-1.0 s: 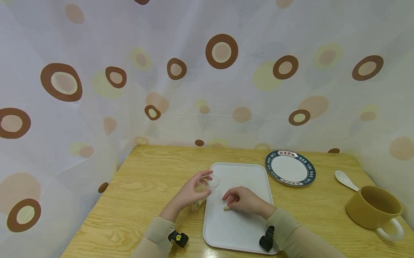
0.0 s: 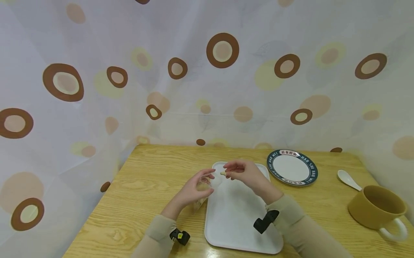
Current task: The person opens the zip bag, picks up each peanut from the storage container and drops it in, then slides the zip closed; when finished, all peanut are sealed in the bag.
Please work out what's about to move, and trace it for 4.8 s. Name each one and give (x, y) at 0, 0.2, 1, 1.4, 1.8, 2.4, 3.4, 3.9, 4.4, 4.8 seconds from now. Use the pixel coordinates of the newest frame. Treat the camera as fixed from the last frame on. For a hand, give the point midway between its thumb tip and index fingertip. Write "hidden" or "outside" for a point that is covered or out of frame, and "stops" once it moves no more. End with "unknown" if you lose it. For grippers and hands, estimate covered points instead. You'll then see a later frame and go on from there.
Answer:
clear zip bag with peanuts: (206, 189) (206, 189) (208, 184) (211, 180) (216, 179) (223, 184) (227, 181) (225, 184) (228, 185) (229, 187)
left hand: (219, 178) (220, 178) (220, 173) (221, 166) (222, 166) (223, 164) (222, 168) (224, 169) (226, 170) (230, 173)
right hand: (229, 169) (226, 169) (230, 171) (229, 172) (226, 174) (235, 168) (245, 167) (242, 170) (240, 170) (238, 172)

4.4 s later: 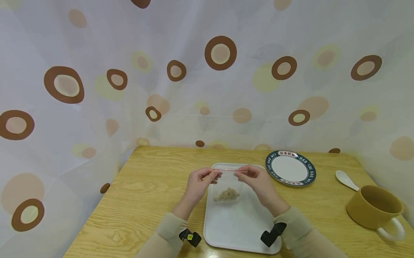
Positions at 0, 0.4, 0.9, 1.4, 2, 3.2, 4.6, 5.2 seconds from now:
clear zip bag with peanuts: (226, 186) (228, 188) (227, 190) (228, 192) (227, 191) (208, 188) (189, 192) (186, 194)
left hand: (224, 171) (228, 174) (228, 176) (231, 177) (224, 177) (200, 172) (188, 185) (181, 187)
right hand: (239, 171) (237, 172) (234, 175) (231, 177) (237, 176) (223, 172) (208, 186) (208, 185)

